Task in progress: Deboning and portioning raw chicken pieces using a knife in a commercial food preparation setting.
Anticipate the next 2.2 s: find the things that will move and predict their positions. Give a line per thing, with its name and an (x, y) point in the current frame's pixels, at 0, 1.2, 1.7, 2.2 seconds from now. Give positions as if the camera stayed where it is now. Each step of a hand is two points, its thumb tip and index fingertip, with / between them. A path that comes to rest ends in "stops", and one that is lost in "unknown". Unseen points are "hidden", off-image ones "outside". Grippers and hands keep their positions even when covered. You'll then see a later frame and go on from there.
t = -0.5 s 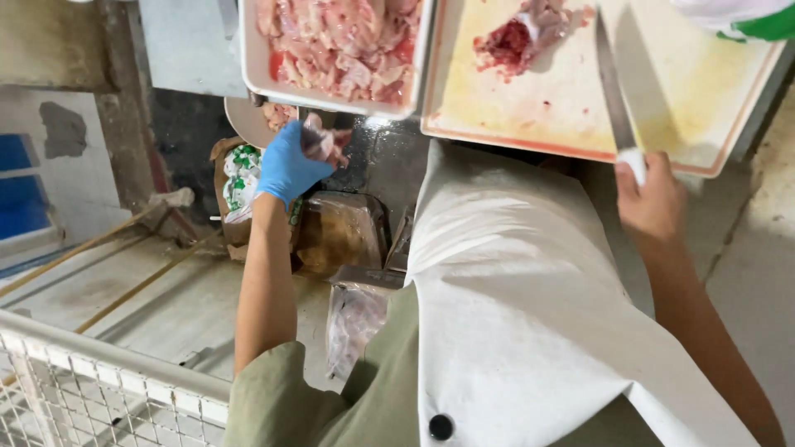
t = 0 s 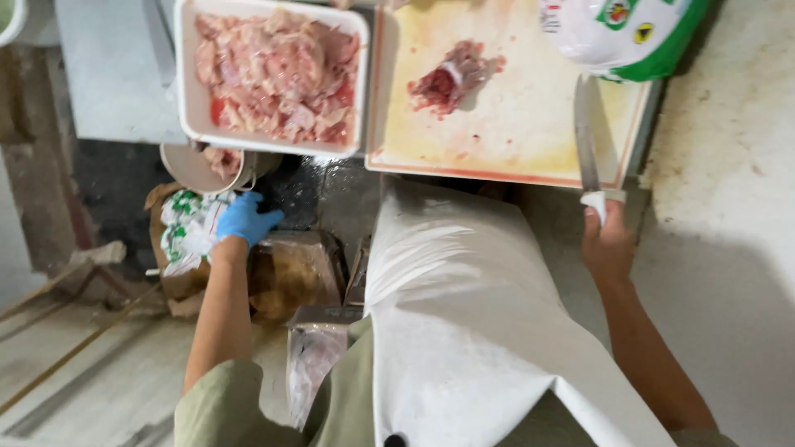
white-handled knife: (588, 155) (628, 192) (595, 232) (575, 196)
bloody chicken carcass piece: (450, 81) outside hidden hidden
left hand: (283, 213)/(262, 199) outside (503, 38)/outside (368, 125)/(359, 75)
right hand: (592, 208)/(600, 210) (616, 227)/(595, 236) (591, 257)/(576, 260) (582, 193)/(562, 208)

